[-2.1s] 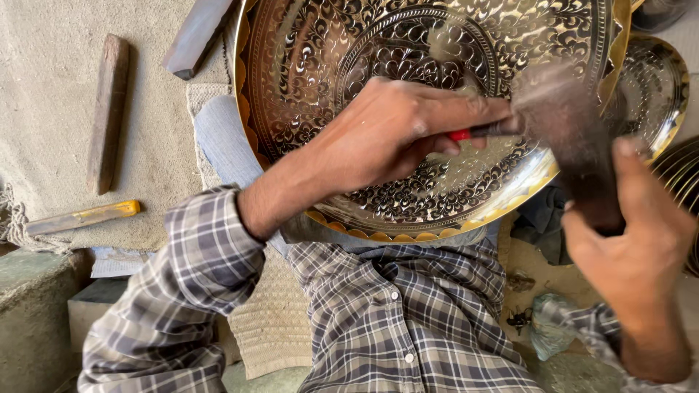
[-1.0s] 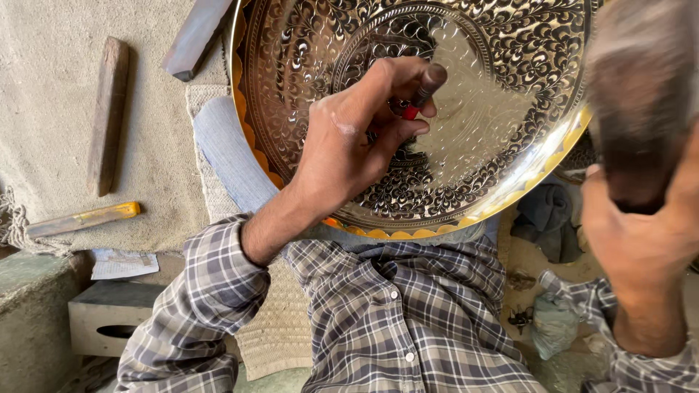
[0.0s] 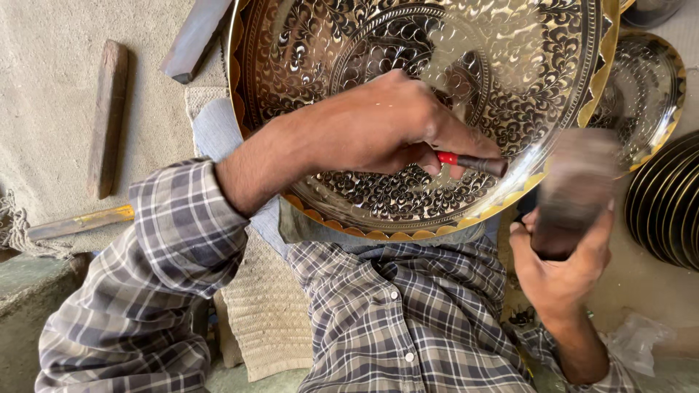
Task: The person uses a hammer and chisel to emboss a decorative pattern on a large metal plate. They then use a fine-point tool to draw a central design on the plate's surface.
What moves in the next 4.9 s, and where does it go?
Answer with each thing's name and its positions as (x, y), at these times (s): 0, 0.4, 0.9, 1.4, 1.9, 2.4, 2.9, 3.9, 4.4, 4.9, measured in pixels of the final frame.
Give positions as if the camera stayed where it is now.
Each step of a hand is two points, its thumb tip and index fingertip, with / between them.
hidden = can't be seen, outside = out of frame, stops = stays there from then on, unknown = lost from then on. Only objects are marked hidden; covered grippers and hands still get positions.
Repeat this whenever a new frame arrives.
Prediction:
metal chisel with red band: (459, 160) (454, 146) (453, 159) (443, 122) (406, 109) (385, 115) (384, 121) (395, 78) (422, 82) (166, 86)
dark wooden mallet bar: (573, 194) (611, 169) (538, 184) (637, 206) (637, 85) (497, 51) (500, 76) (621, 221) (624, 206) (517, 211)
left hand: (443, 160)/(502, 148) (431, 156)/(494, 133) (436, 155)/(496, 142) (428, 140)/(474, 99) (410, 108)/(426, 71) (395, 121)/(382, 93) (393, 119)/(379, 86) (406, 101)/(400, 44) (419, 101)/(449, 51) (183, 82)/(156, 46)
right hand: (521, 223)/(597, 193) (534, 206)/(623, 173) (533, 216)/(603, 184) (580, 195)/(638, 179) (596, 151)/(612, 145) (574, 109)/(588, 88) (573, 123)/(574, 83) (558, 231)/(637, 187) (544, 222)/(641, 187) (499, 187)/(526, 154)

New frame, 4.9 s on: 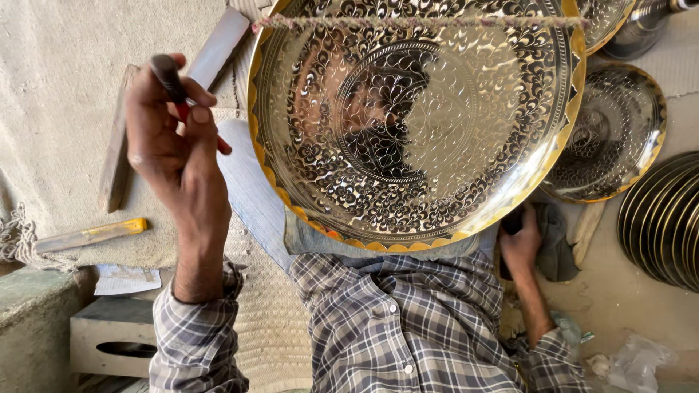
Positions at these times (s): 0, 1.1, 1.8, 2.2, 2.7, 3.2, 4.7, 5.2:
engraved metal plate with patterned center: (413, 107) (413, 107) (405, 101) (494, 6) (687, 1) (644, 18) outside outside
metal chisel with red band: (183, 107) (197, 92) (256, 188) (251, 151) (332, 222) (337, 224) hidden hidden
dark wooden mallet bar: (510, 227) (499, 212) stops
thin twisted rope: (421, 22) (356, 32) (358, 277) stops
left hand: (199, 104)/(177, 72) (234, 81)/(234, 94) (285, 168)/(279, 152) (278, 132)/(272, 106) (348, 190)/(337, 184) (352, 196)/(342, 188) (353, 249)/(343, 241) (353, 239)/(341, 232)

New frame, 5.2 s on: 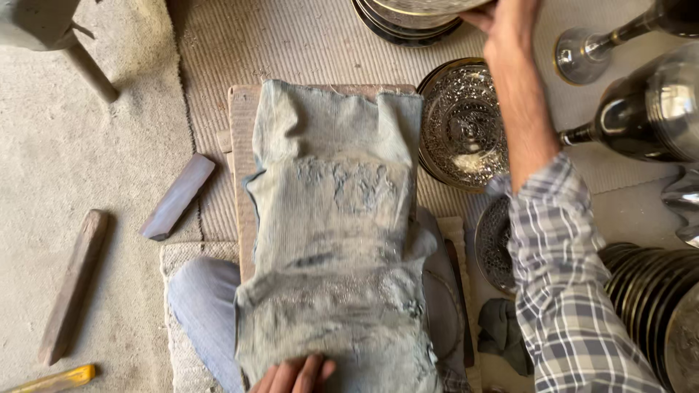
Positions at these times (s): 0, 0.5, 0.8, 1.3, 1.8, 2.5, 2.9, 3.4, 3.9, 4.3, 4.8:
engraved metal plate with smooth center: hidden hidden (396, 79) (351, 234) (351, 239) (344, 240) (353, 249) (377, 307) (360, 268) (325, 235) (338, 256)
metal chisel with red band: hidden (301, 359) (260, 378) (233, 337) (215, 334) (199, 291) (220, 292) outside (217, 390) (189, 355) (154, 311)
dark gray rag: (502, 333) (502, 333) (502, 333) (502, 333) (502, 333) (529, 325) (395, 299) outside (339, 372) (535, 314) (514, 346)
left hand: (326, 357)/(313, 351) (309, 332)/(297, 320) (270, 336)/(262, 329) (246, 317)/(244, 305) (232, 313)/(239, 299) (213, 277)/(226, 286) (259, 299)/(258, 261) outside/(279, 353) outside/(257, 323) (172, 284)/(219, 235) (189, 300)/(170, 267)

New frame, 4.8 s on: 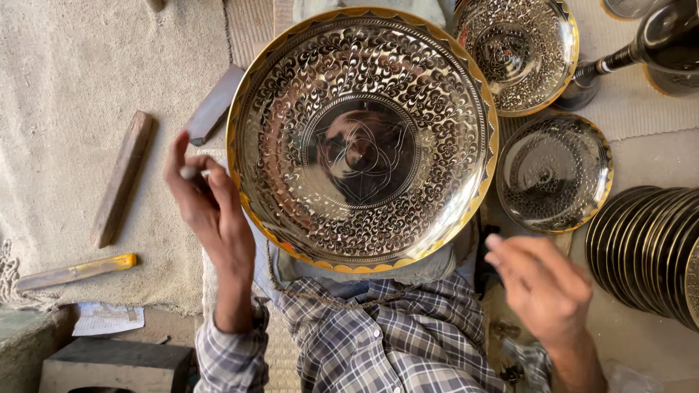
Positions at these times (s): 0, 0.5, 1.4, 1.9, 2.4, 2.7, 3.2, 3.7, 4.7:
metal chisel with red band: (194, 177) (421, 235) (457, 171) (452, 170) (451, 172) (449, 174) (450, 174) (451, 178) (452, 196)
dark gray rag: (526, 245) (482, 259) (482, 259) (482, 259) (482, 259) (482, 259) (482, 259) (482, 259) hidden
left hand: (225, 171)/(209, 142) (361, 247)/(357, 221) (247, 193)/(248, 189) (249, 196)/(247, 189) (239, 171)/(242, 187) (237, 154)/(245, 172) (233, 160)/(242, 181) stops
right hand: (490, 259)/(484, 241) (408, 236)/(413, 198) (420, 175)/(424, 168) (419, 179)/(422, 175) (414, 182)/(420, 177) (411, 186)/(417, 179) (410, 184)/(418, 182) (412, 184)/(423, 183) (414, 195)/(425, 197)

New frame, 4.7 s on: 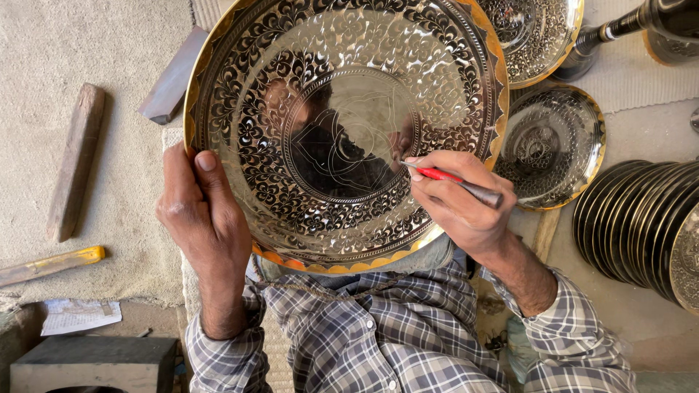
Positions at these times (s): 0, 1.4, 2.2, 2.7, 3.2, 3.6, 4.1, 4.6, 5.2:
metal chisel with red band: (450, 180) (437, 158) (434, 157) (437, 167) (437, 180) (447, 198) (442, 181) (446, 167) (444, 171)
left hand: (201, 147)/(215, 164) (218, 168)/(229, 183) (215, 171)/(227, 181) (214, 173)/(226, 187) (214, 176)/(228, 188) (243, 236)/(255, 226) (210, 185)/(228, 199) (229, 211)/(240, 208) (226, 215)/(238, 209)
right hand: (408, 179)/(421, 182) (396, 165)/(407, 165) (393, 164)/(406, 166) (395, 173)/(409, 174) (397, 183)/(410, 184) (401, 194)/(414, 194) (403, 185)/(414, 185) (404, 172)/(416, 173) (406, 176)/(416, 175)

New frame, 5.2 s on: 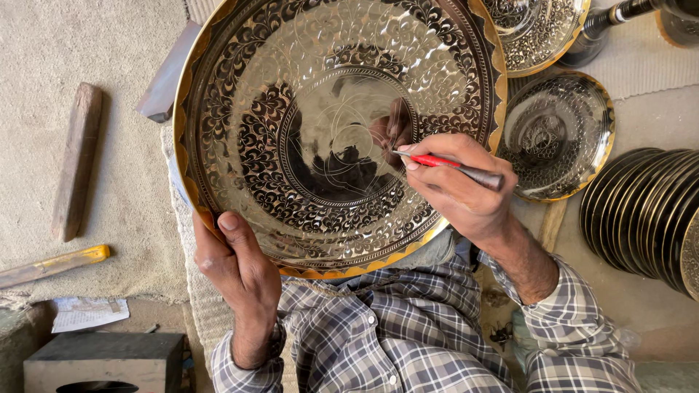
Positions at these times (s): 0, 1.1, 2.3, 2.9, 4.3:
metal chisel with red band: (446, 165) (443, 196) (432, 158) (430, 152) (436, 199)
left hand: (224, 214)/(237, 207) (225, 223)/(241, 222) (233, 241)/(241, 201) (211, 208)/(229, 188) (264, 265)/(276, 263)
right hand: (406, 171)/(416, 170) (401, 193)/(413, 195) (390, 165)/(402, 167) (388, 169)/(394, 161) (393, 195)/(407, 197)

